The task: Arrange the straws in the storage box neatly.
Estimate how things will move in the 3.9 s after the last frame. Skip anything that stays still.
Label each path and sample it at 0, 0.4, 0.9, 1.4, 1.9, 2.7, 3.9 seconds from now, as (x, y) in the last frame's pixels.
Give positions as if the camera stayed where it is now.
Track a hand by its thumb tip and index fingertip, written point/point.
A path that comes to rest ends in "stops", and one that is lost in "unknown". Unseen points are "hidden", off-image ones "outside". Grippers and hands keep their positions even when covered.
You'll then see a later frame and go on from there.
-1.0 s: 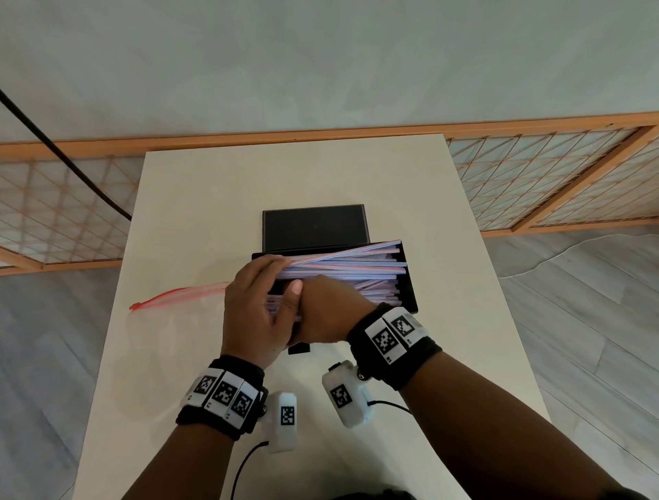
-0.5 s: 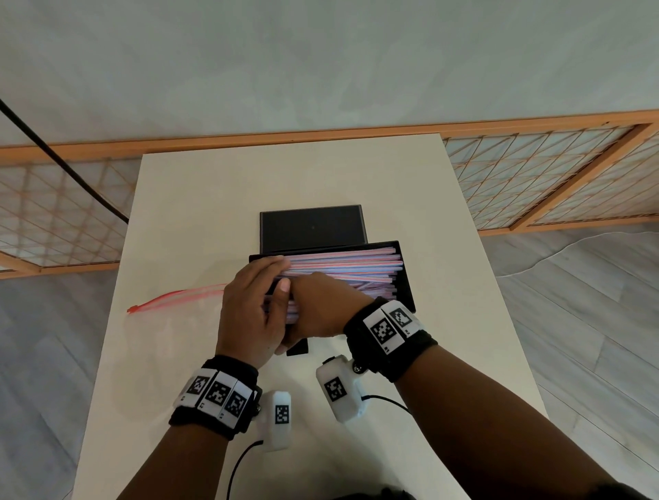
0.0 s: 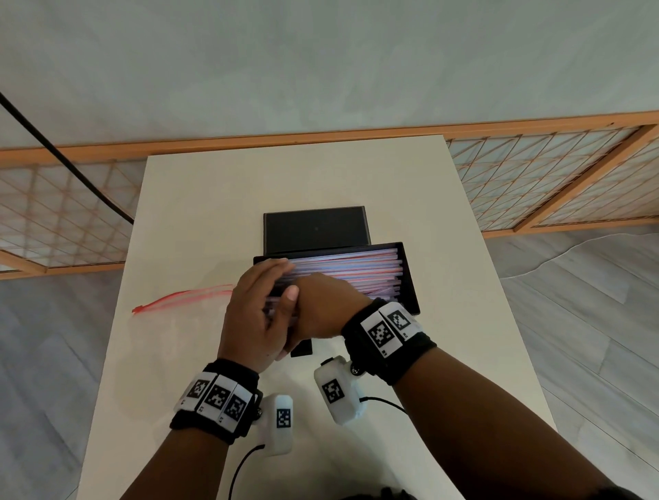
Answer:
bundle of pink and blue striped straws: (336, 279) (335, 280) (336, 281) (336, 282) (330, 288) (331, 296) (331, 294)
left hand: (287, 285)/(289, 265) (279, 286)/(287, 266) (273, 292)/(287, 267) (274, 300)/(291, 270) (301, 302)/(295, 269) (286, 316)/(292, 286) (292, 317)/(296, 270)
right hand: (272, 353)/(271, 308) (278, 359)/(277, 302) (279, 360)/(285, 306) (280, 358)/(279, 298) (332, 306)/(332, 261) (365, 312)/(359, 279) (374, 311)/(365, 273)

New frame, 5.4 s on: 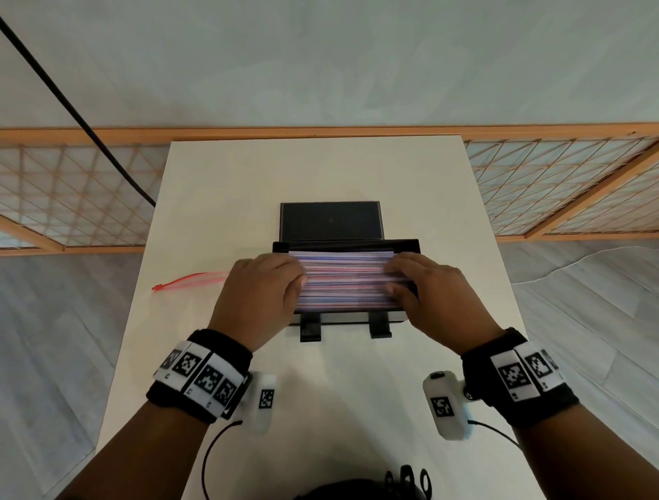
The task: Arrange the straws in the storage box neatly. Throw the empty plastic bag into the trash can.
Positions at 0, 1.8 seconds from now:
left hand: (297, 281)/(298, 284) (218, 314)/(203, 259)
right hand: (390, 290)/(387, 274) (402, 275)/(413, 244)

